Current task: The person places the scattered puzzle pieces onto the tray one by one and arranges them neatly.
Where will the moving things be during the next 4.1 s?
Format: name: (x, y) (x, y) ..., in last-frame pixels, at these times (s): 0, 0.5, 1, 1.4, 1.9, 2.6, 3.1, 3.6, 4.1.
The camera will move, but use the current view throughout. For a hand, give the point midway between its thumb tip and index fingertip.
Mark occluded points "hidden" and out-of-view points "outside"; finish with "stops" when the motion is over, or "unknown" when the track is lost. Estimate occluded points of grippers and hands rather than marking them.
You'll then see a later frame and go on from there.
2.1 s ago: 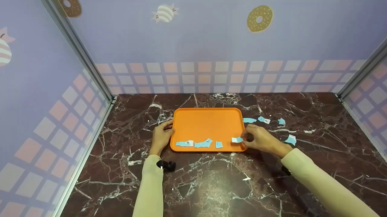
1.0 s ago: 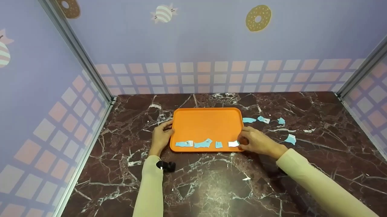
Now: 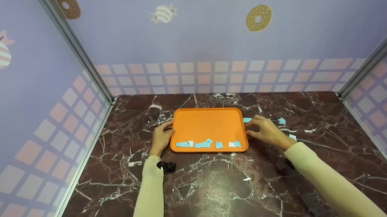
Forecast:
long light blue paper piece: (248, 120) (248, 120) (249, 120) (249, 120) (249, 120) (248, 120) (248, 121) (248, 116) (233, 118)
right hand: (244, 127) (248, 121) (249, 119) (250, 118) (250, 119) (248, 119) (250, 119) (249, 116) (235, 118)

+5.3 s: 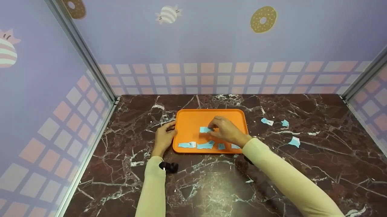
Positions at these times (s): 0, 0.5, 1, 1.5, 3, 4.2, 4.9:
long light blue paper piece: (206, 130) (197, 133) (191, 135) (186, 137) stops
right hand: (206, 129) (198, 131) (191, 133) (187, 134) (202, 124) (245, 117) (261, 116)

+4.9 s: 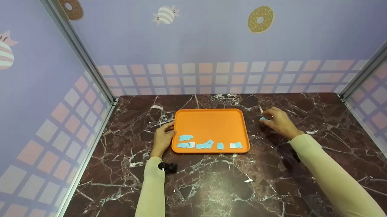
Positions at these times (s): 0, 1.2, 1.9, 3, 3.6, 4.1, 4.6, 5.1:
blue and white paper piece with dark mark: (263, 119) (264, 121) (265, 122) (249, 122) (234, 126) (223, 128) (215, 130) (208, 134)
right hand: (259, 116) (266, 121) (267, 123) (251, 122) (237, 125) (226, 127) (217, 129) (210, 132)

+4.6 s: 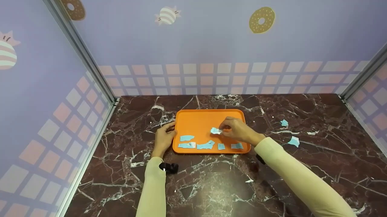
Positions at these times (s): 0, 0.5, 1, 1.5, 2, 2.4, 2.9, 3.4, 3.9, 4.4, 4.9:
blue and white paper piece with dark mark: (216, 131) (209, 134) (206, 136) stops
right hand: (218, 129) (211, 132) (207, 135) (205, 135) (205, 135) (206, 133) (218, 126) (233, 123) (248, 122) (265, 123) (278, 127)

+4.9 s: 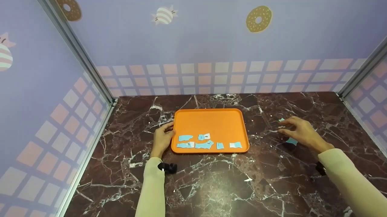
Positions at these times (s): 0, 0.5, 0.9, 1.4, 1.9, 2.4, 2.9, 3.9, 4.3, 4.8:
wide pointed blue paper piece: (291, 141) (291, 141) (292, 141) (291, 142) (287, 142) (286, 140) (284, 139) (265, 132) (252, 130) (238, 131)
right hand: (277, 125) (289, 130) (291, 135) (289, 138) (289, 139) (287, 140) (286, 140) (267, 132) (254, 130) (241, 130)

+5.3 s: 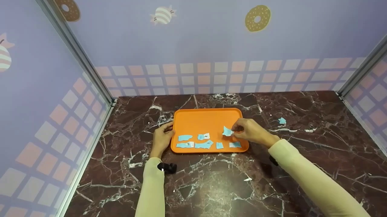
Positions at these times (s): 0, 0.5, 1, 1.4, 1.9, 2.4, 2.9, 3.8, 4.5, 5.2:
wide pointed blue paper piece: (227, 131) (223, 133) (221, 136) stops
right hand: (230, 131) (225, 132) (223, 134) (222, 135) (222, 136) (226, 131) (235, 124) (262, 117) (275, 115) (279, 118)

